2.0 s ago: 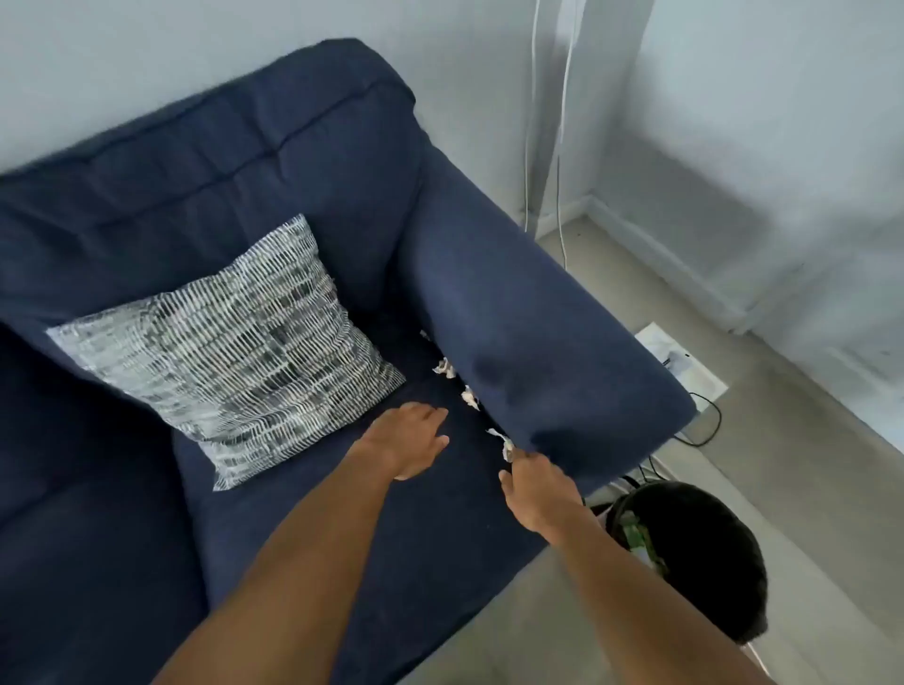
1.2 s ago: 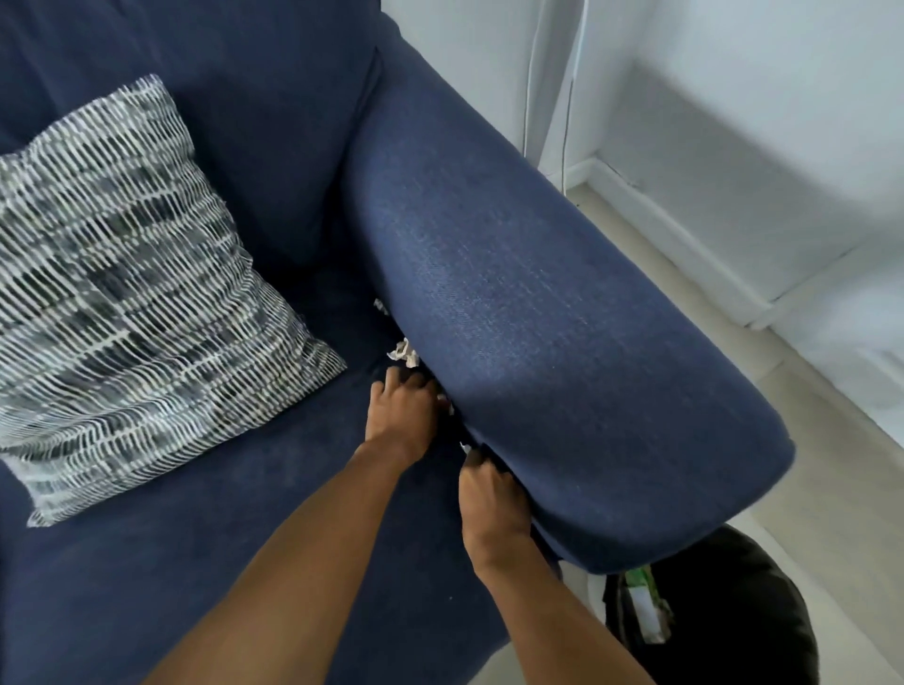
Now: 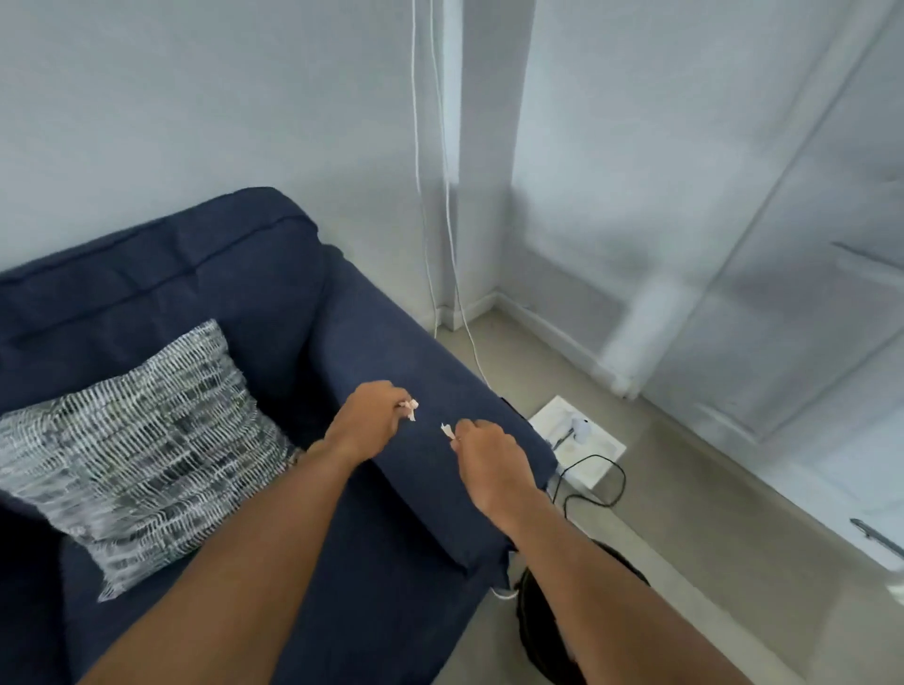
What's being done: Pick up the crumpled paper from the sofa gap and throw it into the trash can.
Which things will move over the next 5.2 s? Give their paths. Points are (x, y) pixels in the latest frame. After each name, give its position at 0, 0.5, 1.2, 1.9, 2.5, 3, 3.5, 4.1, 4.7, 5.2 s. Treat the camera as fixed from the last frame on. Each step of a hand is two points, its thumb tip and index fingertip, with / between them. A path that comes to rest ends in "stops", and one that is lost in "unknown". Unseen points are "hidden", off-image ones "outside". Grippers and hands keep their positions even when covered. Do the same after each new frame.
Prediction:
crumpled white paper: (449, 432) (645, 489) (686, 582) (639, 622) hidden hidden hidden hidden hidden hidden
crumpled white paper: (410, 408) (568, 445) (622, 536) (619, 536) hidden hidden hidden hidden hidden hidden
left hand: (403, 409)/(409, 413) (556, 438)/(557, 443) (611, 530)/(608, 528) (611, 534)/(605, 532) (615, 544)/(607, 502) (576, 436)/(565, 408) (341, 317)/(332, 287) (168, 381)/(164, 356) (281, 411)/(280, 396) (326, 421)/(325, 416)
right hand: (461, 436)/(463, 440) (632, 493)/(634, 490) (685, 589)/(683, 582) (676, 561)/(684, 556) (675, 549)/(682, 548) (643, 448)/(654, 441) (443, 305)/(464, 296) (270, 356)/(299, 346) (316, 428)/(333, 425) (346, 456)/(355, 435)

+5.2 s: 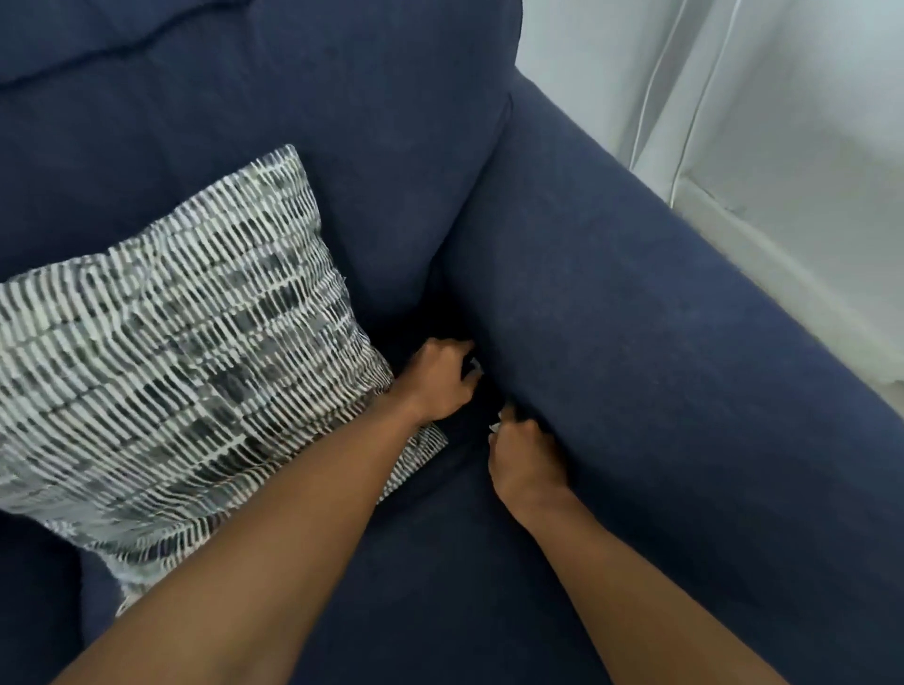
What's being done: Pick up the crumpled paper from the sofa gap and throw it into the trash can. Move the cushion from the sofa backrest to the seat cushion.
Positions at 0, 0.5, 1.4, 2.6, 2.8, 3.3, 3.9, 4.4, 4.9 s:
crumpled white paper: (496, 425) (495, 414) (590, 382) outside outside outside hidden hidden hidden
crumpled white paper: (476, 366) (478, 366) (482, 261) outside outside outside outside hidden hidden
left hand: (473, 375)/(468, 362) (469, 368)/(470, 356) (491, 250)/(481, 259) outside outside outside outside outside unknown
right hand: (498, 439)/(512, 402) (504, 416)/(515, 408) (599, 371)/(603, 369) outside outside outside outside outside unknown

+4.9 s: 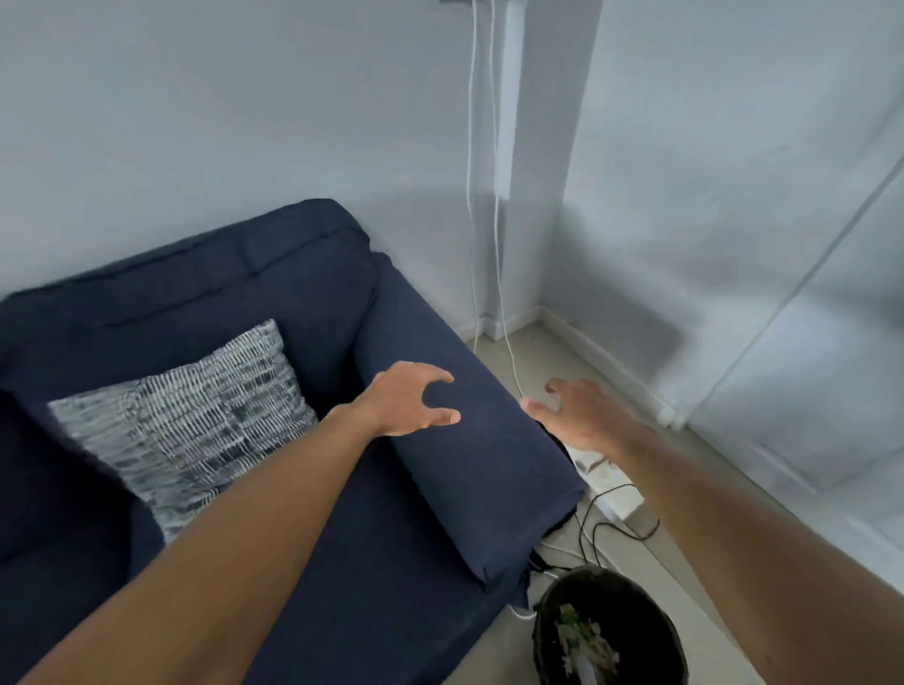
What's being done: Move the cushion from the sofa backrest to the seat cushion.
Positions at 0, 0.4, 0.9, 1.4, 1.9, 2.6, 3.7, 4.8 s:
black and white patterned cushion: (191, 431) (191, 431) (191, 431) (191, 431) (191, 431) (284, 449) (317, 575) (313, 594)
left hand: (460, 416)/(450, 379) (245, 387)/(240, 355) (29, 418)/(38, 397) (54, 449)/(31, 419) (152, 459)/(100, 442) (165, 454)/(141, 456) (179, 563)/(166, 568) (171, 534)/(140, 540)
right hand: (526, 399)/(549, 398) (300, 344)/(340, 340) (119, 363)/(174, 341) (141, 380)/(192, 349) (226, 408)/(281, 377) (248, 408)/(294, 385) (279, 491)/(335, 475) (277, 473)/(314, 453)

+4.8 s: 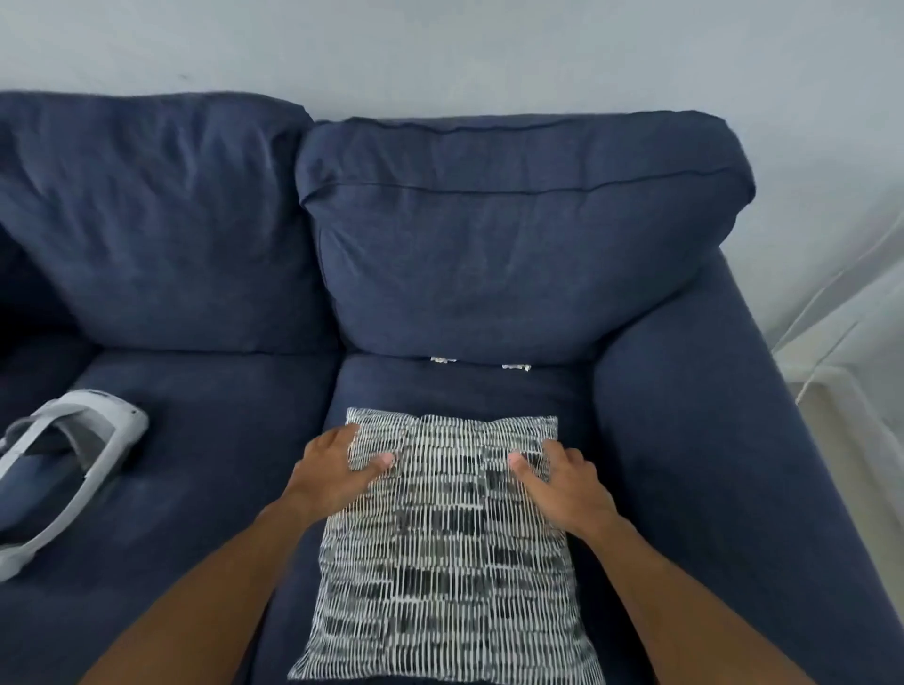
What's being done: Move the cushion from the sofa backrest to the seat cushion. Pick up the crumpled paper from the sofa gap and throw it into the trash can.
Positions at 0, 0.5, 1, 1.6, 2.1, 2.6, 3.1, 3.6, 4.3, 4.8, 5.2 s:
crumpled white paper: (442, 360) (442, 360) (442, 360) (442, 360) (442, 360) (447, 358) (437, 355) (517, 342) outside outside outside
crumpled white paper: (516, 367) (516, 367) (516, 367) (516, 367) (516, 367) (516, 364) (520, 359) (612, 365) outside outside outside
left hand: (391, 452)/(354, 424) (424, 353)/(393, 316) (441, 325)/(411, 287) (452, 351)/(432, 331) (453, 363)/(439, 360) (444, 360)/(436, 365) (444, 354)/(434, 361) (519, 338)/(508, 345) outside/(903, 559) outside outside
right hand: (513, 453)/(544, 439) (507, 345)/(541, 326) (514, 320)/(546, 301) (501, 354)/(527, 354) (496, 366)/(518, 370) (514, 364)/(519, 373) (521, 364)/(527, 373) (611, 372)/(618, 358) outside outside outside

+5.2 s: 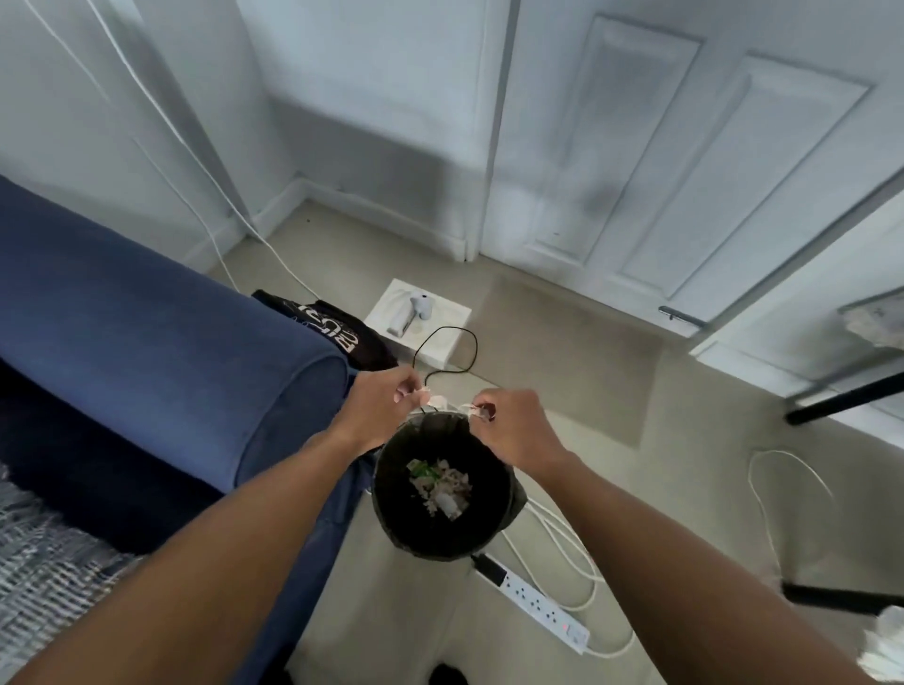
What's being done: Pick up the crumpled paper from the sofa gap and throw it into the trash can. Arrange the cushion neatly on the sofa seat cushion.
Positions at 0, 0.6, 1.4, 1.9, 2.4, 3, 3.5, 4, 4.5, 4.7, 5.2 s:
black and white patterned cushion: (42, 565) (42, 565) (42, 565) (42, 565) (42, 565) (42, 565) (42, 565) (42, 565) outside outside outside
crumpled white paper: (431, 401) (417, 438) hidden hidden hidden hidden hidden hidden hidden hidden hidden
crumpled white paper: (473, 411) (454, 468) hidden hidden hidden hidden hidden hidden hidden hidden hidden
left hand: (425, 394)/(419, 396) (414, 433)/(408, 436) (417, 441)/(412, 417) (357, 369)/(346, 339) (30, 319)/(18, 283) outside outside outside outside outside outside
right hand: (476, 420)/(473, 420) (458, 444)/(467, 420) (460, 424)/(469, 405) (402, 362)/(419, 341) (124, 274)/(173, 253) outside outside outside outside outside outside

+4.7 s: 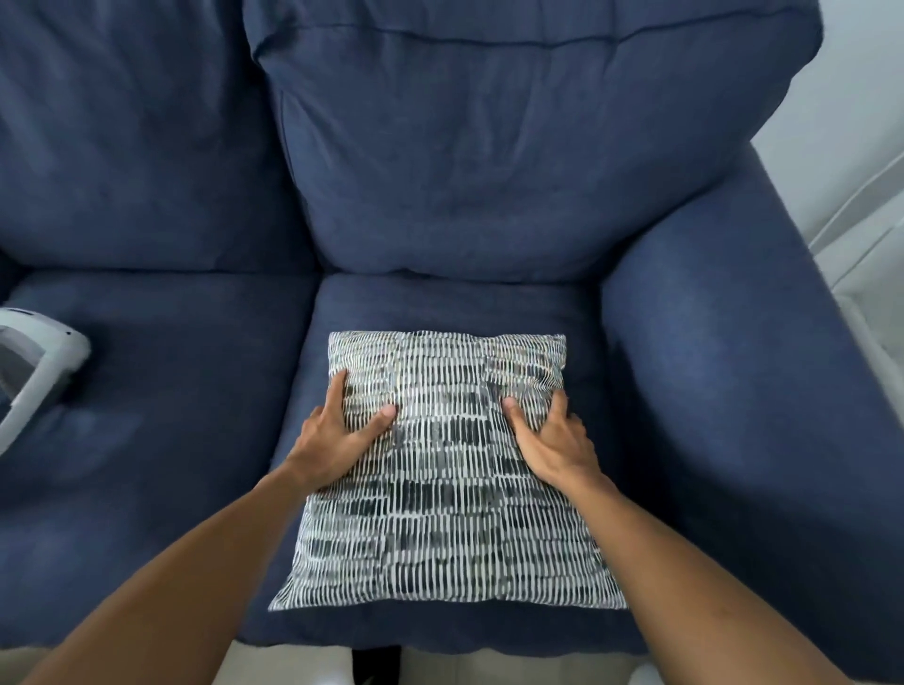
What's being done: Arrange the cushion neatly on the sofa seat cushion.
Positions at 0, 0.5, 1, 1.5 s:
black and white patterned cushion: (446, 463) (454, 352) (459, 246) (457, 252)
left hand: (392, 408)/(344, 368) (393, 293)/(336, 240) (412, 219)/(342, 157) (411, 233)/(350, 169)
right hand: (512, 399)/(560, 387) (538, 283)/(590, 264) (528, 229)/(585, 206) (522, 233)/(574, 213)

